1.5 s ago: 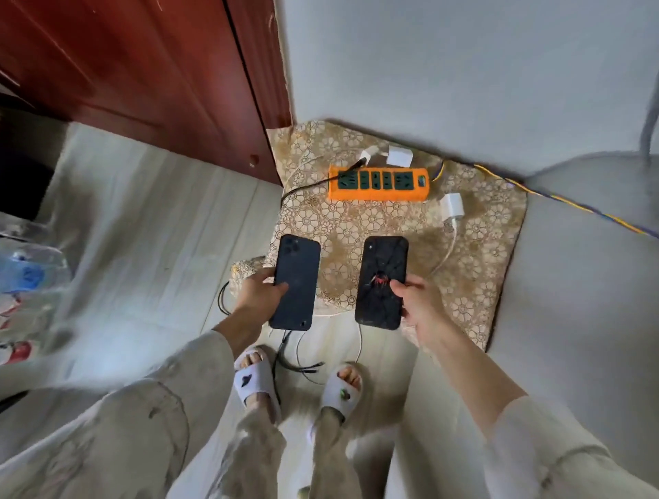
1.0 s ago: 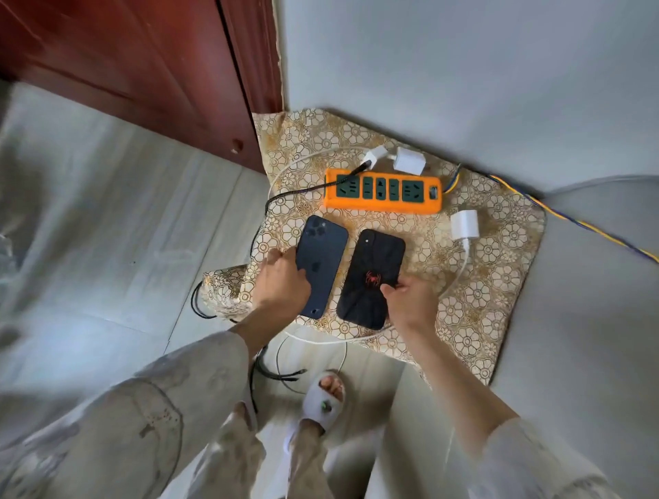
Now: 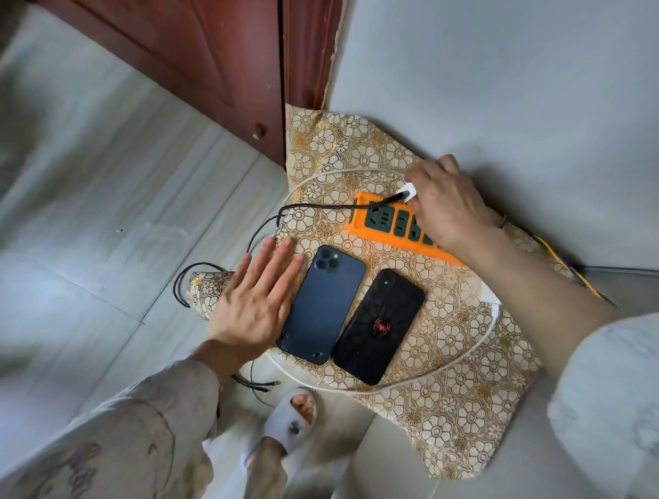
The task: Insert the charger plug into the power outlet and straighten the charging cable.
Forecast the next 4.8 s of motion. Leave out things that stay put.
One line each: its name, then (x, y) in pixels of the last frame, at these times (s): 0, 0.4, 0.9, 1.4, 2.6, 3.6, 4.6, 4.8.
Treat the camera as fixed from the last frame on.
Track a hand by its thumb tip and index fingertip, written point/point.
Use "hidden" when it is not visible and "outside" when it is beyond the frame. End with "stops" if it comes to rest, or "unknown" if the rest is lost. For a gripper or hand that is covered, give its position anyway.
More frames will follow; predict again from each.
small white charger plug: (409, 191) (407, 197) (398, 219) (401, 204) (390, 214) (394, 220) stops
black multi-head charging cable: (177, 284) (177, 284) (177, 284) (177, 284) (177, 284) (292, 235) (240, 201) (283, 217)
left hand: (289, 289)/(297, 252) (287, 288)/(297, 251) (287, 289)/(297, 251) (288, 287)/(296, 251) (288, 289)/(297, 253) (289, 220)/(288, 224) unknown
right hand: (418, 194)/(412, 172) (408, 173)/(404, 184) (403, 201)/(395, 194) (391, 201)/(391, 182) (390, 228)/(389, 195) (223, 302)/(233, 271) (92, 450)/(125, 350) (162, 434)/(101, 423)

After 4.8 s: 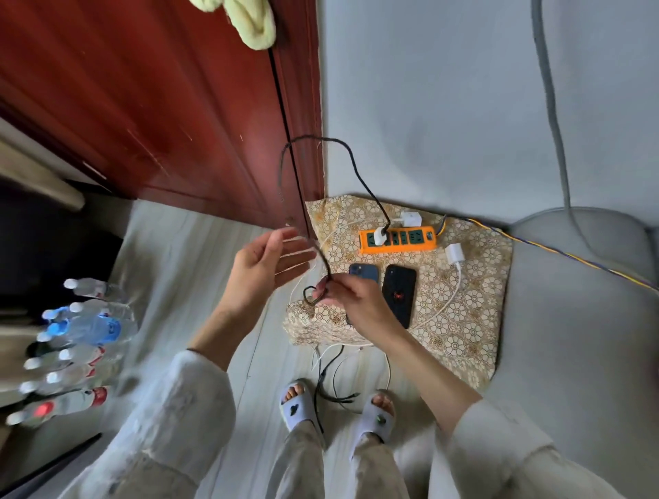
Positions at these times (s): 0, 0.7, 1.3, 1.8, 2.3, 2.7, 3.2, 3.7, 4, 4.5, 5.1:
black multi-head charging cable: (323, 262) (281, 220) (413, 87) (320, 132) outside hidden outside (409, 87) (479, 68) (528, 169) (588, 206)
left hand: (283, 236)/(304, 236) (276, 205)/(295, 218) (269, 160)/(313, 130) (333, 140)/(377, 161) unknown
right hand: (330, 284)/(317, 288) (315, 305)/(301, 278) (385, 104)/(345, 116) (474, 11)/(422, 28) (417, 217)/(388, 235) outside/(468, 3) (494, 199)/(480, 217) (491, 145)/(459, 152) (486, 177)/(468, 197) (481, 171)/(470, 154) (531, 129)/(503, 138)

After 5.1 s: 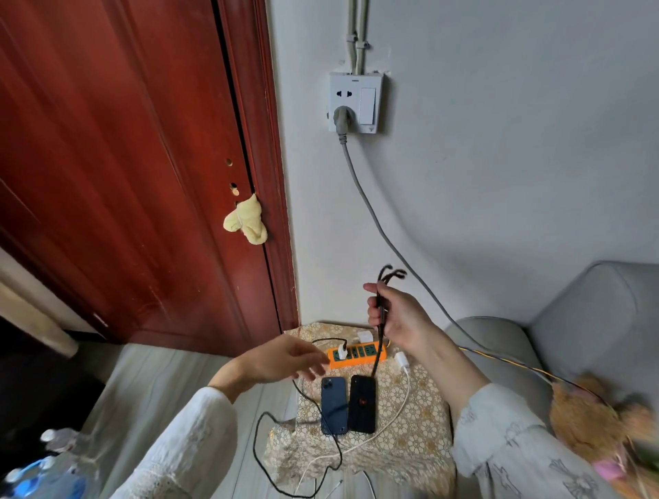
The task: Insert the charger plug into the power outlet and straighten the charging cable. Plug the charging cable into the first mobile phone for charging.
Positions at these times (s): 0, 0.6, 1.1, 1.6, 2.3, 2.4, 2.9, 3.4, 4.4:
black multi-head charging cable: (381, 314) (332, 323) (342, 340) (333, 354) (349, 438) (351, 439) (341, 439) (335, 435) (344, 439)
left hand: (323, 355)/(331, 362) (325, 294)/(330, 295) (321, 298)/(323, 313) (321, 320)/(328, 331) (308, 414)/(314, 432) (309, 410)/(315, 412) (293, 441)/(307, 410) (288, 426)/(293, 417) (325, 405)/(325, 407)
right hand: (373, 287)/(362, 291) (334, 335)/(321, 341) (345, 323)/(334, 323) (347, 323)/(334, 322) (354, 408)/(350, 410) (355, 413)/(352, 414) (354, 422)/(349, 423) (343, 421)/(338, 423) (349, 422)/(344, 424)

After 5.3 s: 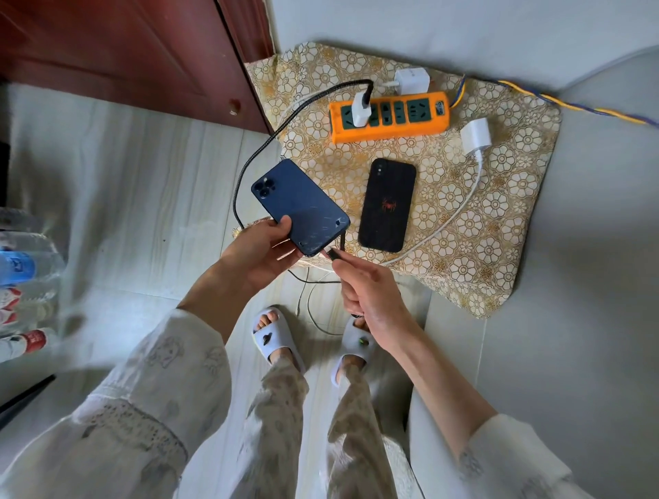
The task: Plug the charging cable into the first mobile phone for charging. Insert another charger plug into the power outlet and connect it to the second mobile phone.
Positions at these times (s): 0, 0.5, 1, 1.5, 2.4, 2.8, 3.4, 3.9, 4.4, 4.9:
blue phone: (301, 207) (306, 215) (303, 219) (299, 215) (276, 225) (274, 231) (303, 200) stops
black multi-head charging cable: (332, 268) (333, 270) (334, 267) (335, 269) (298, 300) (274, 334) (284, 283) (237, 202) stops
large white charger plug: (476, 136) (476, 136) (476, 136) (476, 136) (476, 136) (476, 136) (476, 136) (476, 136) (476, 136) (444, 106)
left hand: (291, 220)/(296, 217) (296, 229)/(302, 224) (293, 232)/(298, 229) (290, 230)/(297, 227) (259, 234)/(267, 229) (255, 239)/(265, 232) (289, 206)/(288, 201) (289, 218)/(273, 200) (341, 222)/(329, 163) (342, 223)/(329, 163)
right hand: (332, 264)/(322, 253) (334, 268)/(328, 248) (334, 267)/(328, 249) (336, 270)/(322, 275) (327, 272)/(317, 259) (297, 309)/(289, 305) (325, 236)/(321, 228) (331, 226)/(323, 216) (462, 153)/(497, 139) (443, 115)/(455, 97)

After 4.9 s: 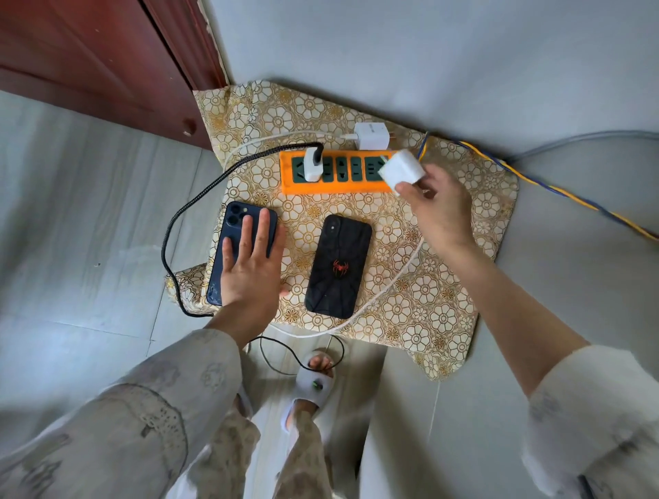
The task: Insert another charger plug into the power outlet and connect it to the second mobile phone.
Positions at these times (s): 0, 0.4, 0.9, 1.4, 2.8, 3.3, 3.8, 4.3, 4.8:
large white charger plug: (402, 171) (360, 165) (355, 160) (347, 162) stops
white charging cable: (345, 323) (345, 323) (345, 323) (345, 323) (302, 309) (278, 331) (219, 304) (272, 326) (316, 350)
left hand: (289, 281)/(277, 217) (285, 280)/(277, 217) (277, 280)/(276, 216) (277, 279)/(275, 216) (226, 356)/(242, 313) (223, 401)/(236, 396) (183, 370)/(208, 388) (195, 362)/(215, 358) (232, 378)/(243, 364)
right hand: (400, 180)/(414, 161) (362, 160)/(365, 140) (355, 148)/(364, 158) (333, 150)/(349, 146) (277, 335)/(271, 334) (270, 368)/(257, 362) (277, 393)/(270, 345) (243, 366)/(232, 370) (273, 368)/(262, 373)

